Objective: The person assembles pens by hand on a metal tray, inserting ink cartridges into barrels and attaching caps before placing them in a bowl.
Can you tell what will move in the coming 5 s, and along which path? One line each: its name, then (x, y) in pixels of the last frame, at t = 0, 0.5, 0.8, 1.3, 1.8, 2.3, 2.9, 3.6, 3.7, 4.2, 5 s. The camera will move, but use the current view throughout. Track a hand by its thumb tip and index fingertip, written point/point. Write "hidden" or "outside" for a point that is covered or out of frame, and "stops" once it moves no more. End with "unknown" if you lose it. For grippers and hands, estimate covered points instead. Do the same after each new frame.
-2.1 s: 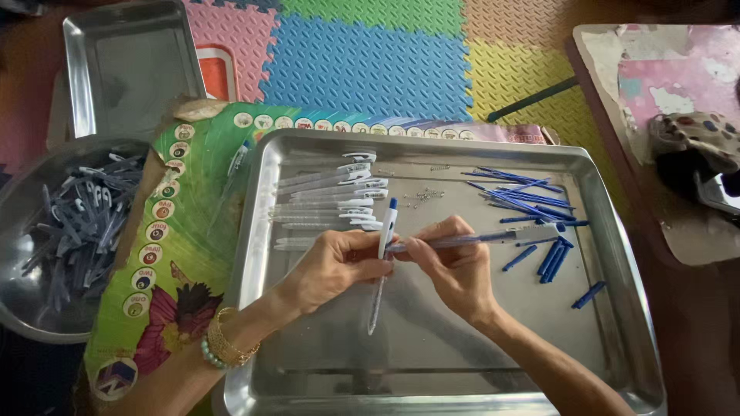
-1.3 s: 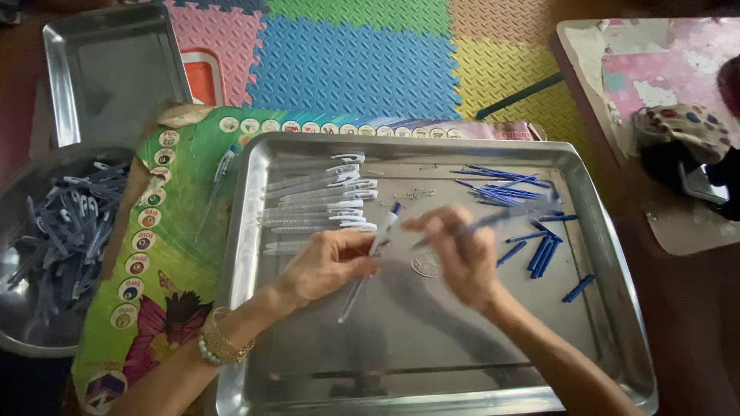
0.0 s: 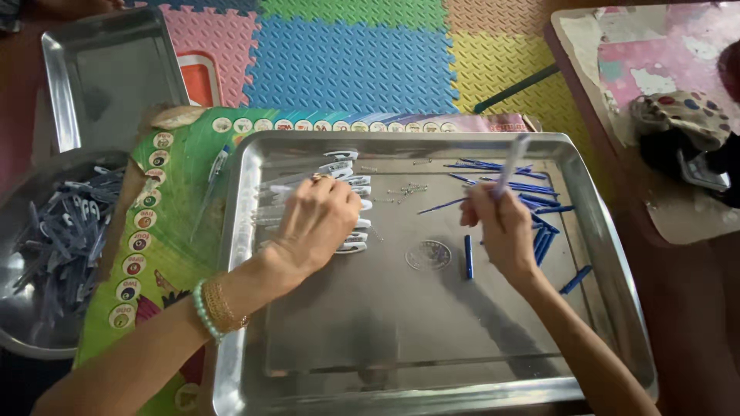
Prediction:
blue and white pen: (508, 171) (490, 175) (500, 170) (589, 164) (568, 174) (485, 204) (469, 201) (491, 171) (448, 177) (568, 168) (503, 177)
clear pen with white clip: (324, 208) (309, 213) (303, 221) (303, 221) (303, 221) hidden hidden hidden hidden hidden hidden
thin blue ink refill: (443, 206) (430, 207) (436, 212) (505, 180) stops
clear pen with white clip: (210, 188) (210, 188) (210, 188) (205, 191) (200, 193) (338, 222) (370, 238) (366, 245) (368, 257) (348, 247) (342, 173)
left hand: (342, 206)/(347, 205) (307, 219)/(317, 209) (411, 220)/(411, 214) (257, 170)/(266, 159) (203, 188)/(206, 188) (346, 223)/(356, 206) (377, 241)/(387, 204) (377, 245)/(387, 222) (386, 255)/(399, 233) (362, 247)/(376, 226) (363, 193)/(370, 189)
right hand: (474, 189)/(463, 201) (462, 194)/(448, 196) (460, 195)/(449, 202) (559, 177)/(549, 185) (548, 191)/(513, 214) (415, 219)/(417, 208) (397, 214)/(402, 202) (433, 186)/(416, 193) (407, 205)/(399, 203) (538, 192)/(525, 218) (477, 209)/(471, 214)

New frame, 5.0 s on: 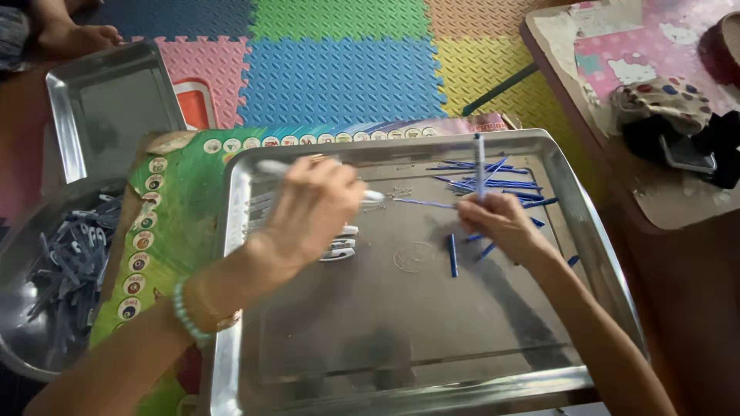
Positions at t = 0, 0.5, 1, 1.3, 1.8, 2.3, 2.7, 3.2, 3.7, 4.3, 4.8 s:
blue and white pen: (480, 173) (451, 192) (506, 178) (492, 188) (440, 221) (446, 216) (448, 216) (438, 219) (433, 222) (431, 227) (426, 231)
clear pen with white clip: (320, 181) (302, 252) (288, 293) (297, 278) (288, 273) stops
thin blue ink refill: (423, 203) (411, 220) (479, 189) hidden hidden hidden hidden hidden hidden hidden hidden
left hand: (342, 198)/(349, 195) (377, 231)/(383, 213) (369, 236)/(374, 218) (314, 290)/(319, 283) (182, 312)/(201, 279) (216, 329)/(220, 298) (222, 298)/(212, 229) (222, 364)/(204, 282) (231, 395)/(212, 312) (224, 373)/(222, 307) unknown
right hand: (457, 206)/(453, 212) (442, 217)/(443, 217) (516, 185)/(512, 172) (491, 199)/(487, 192) (435, 240)/(431, 230) (438, 239)/(434, 231) (439, 238)/(435, 231) (434, 240)/(430, 231) (432, 243)/(426, 233) (431, 246)/(426, 236) (427, 250)/(425, 244)

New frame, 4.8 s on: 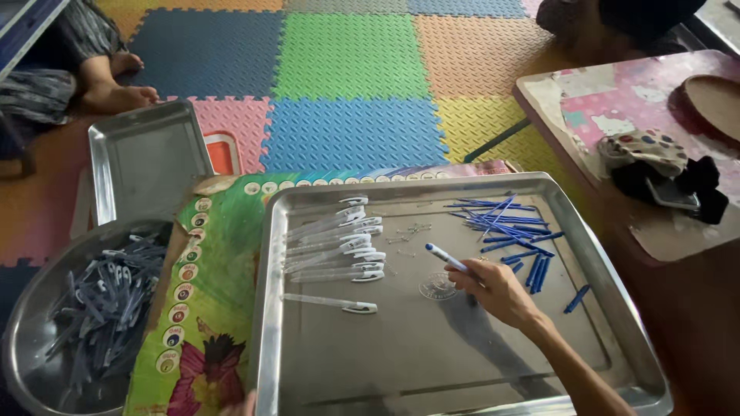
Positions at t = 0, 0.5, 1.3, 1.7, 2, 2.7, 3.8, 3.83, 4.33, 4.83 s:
blue and white pen: (451, 260) (495, 247) (496, 252) (490, 261) (491, 264) (507, 234) (489, 210) (482, 212) (545, 181) (510, 201)
clear pen with white clip: (330, 303) (330, 303) (330, 303) (330, 303) (330, 303) (330, 303) (330, 303) (330, 303) (330, 303) (337, 286)
clear pen with white clip: hidden hidden (403, 279) (406, 281) (403, 279) (399, 290) (383, 275) (383, 275) (339, 256) (338, 257)
thin blue ink refill: hidden hidden hidden hidden hidden hidden (452, 245) (448, 246) (496, 216) hidden
right hand: (453, 278)/(450, 273) (485, 245)/(457, 267) (431, 261)/(430, 255) (424, 264)/(426, 256) (422, 264)/(426, 257) (448, 242)/(438, 242) (477, 242)/(467, 232) (470, 241)/(461, 236) (520, 200)/(513, 214) (510, 220)/(520, 224)

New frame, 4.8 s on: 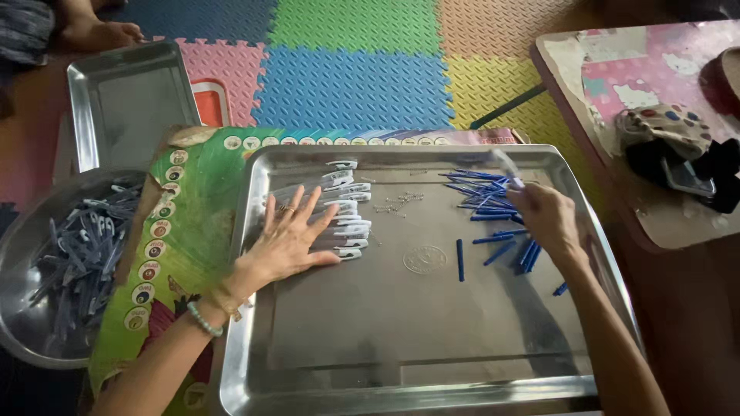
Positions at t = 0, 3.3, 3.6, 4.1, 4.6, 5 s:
blue and white pen: (511, 173) hidden hidden hidden (527, 206) (508, 204)
bunch of blue and white pens: hidden (93, 245) (43, 253) (109, 284) (200, 296) (200, 282)
left hand: (345, 260)/(338, 207) (112, 251)/(108, 249) (65, 269)/(67, 272) (143, 287)/(140, 291) (193, 279)/(186, 285) (145, 258)/(159, 265)

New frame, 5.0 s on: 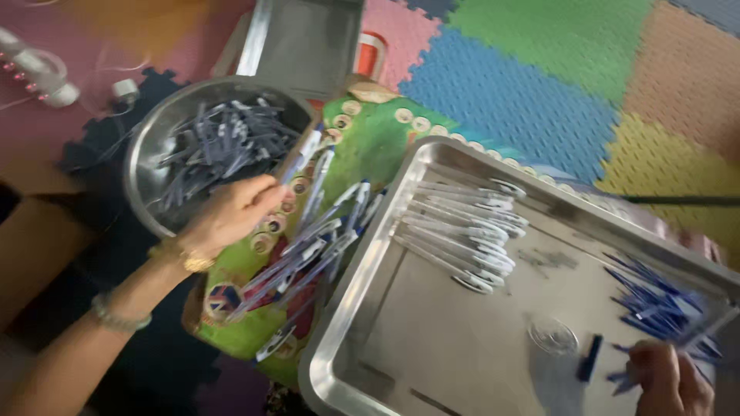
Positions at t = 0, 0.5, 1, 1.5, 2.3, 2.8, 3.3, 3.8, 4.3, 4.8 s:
blue and white pen: (689, 337) (677, 353) (653, 346) (610, 336) outside outside (708, 318) (590, 277) outside outside
clear pen with white clip: (283, 179) (485, 287) (507, 305) (501, 303) (498, 304) (502, 232) (467, 227) hidden hidden hidden
thin blue ink refill: hidden hidden hidden hidden (601, 304) (603, 301) (603, 301) (581, 296) (625, 314) (625, 314)
left hand: (285, 194)/(290, 204) (486, 293)/(485, 292) (521, 317)/(530, 289) (521, 312)/(521, 292) (507, 313)/(524, 304) (520, 243)/(509, 262) (484, 246)/(504, 231) (544, 276)/(544, 266) (459, 207)/(472, 199) (309, 202)/(301, 202)
right hand: (648, 353)/(626, 358) (593, 327)/(600, 321) (559, 306)/(567, 297) (542, 304)/(549, 303) (697, 299)/(662, 313) outside (688, 324)/(691, 336) (585, 304)/(600, 303) (713, 333)/(694, 340) (721, 331)/(681, 337)

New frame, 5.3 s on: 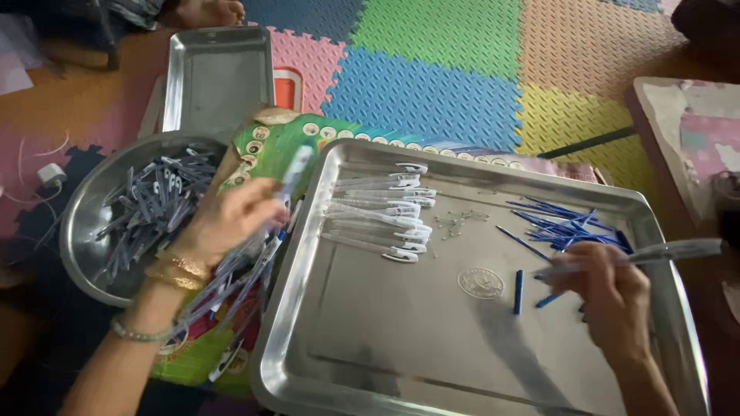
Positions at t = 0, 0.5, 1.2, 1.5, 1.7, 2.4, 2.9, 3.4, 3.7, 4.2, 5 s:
blue and white pen: (634, 257) (562, 253) (555, 269) (500, 350) (546, 289) (665, 224) (661, 224) (638, 225) (660, 227) (658, 228) (629, 233)
clear pen with white clip: (281, 199) (423, 259) (443, 268) (438, 270) (436, 272) (398, 249) (363, 210) (371, 218) stops
thin blue ink refill: hidden hidden hidden hidden hidden (535, 251) (535, 251) (529, 258) (506, 255) (541, 258) (538, 261)
left hand: (277, 206)/(289, 196) (428, 267)/(439, 244) (461, 281)/(464, 247) (458, 275)/(457, 249) (454, 277)/(457, 252) (420, 249)/(430, 248) (383, 214)/(384, 219) (477, 270)/(478, 260) (459, 261)/(453, 263) (502, 262)/(510, 250) (238, 245)/(246, 226)
right hand: (589, 247)/(563, 257) (486, 254)/(491, 244) (476, 252)/(483, 249) (461, 279)/(457, 284) (503, 264)/(494, 263) (627, 232)/(609, 256) (625, 232)/(604, 256) (604, 233)/(584, 251) (634, 235)/(627, 241) (627, 241)/(619, 245) (596, 246)/(586, 255)

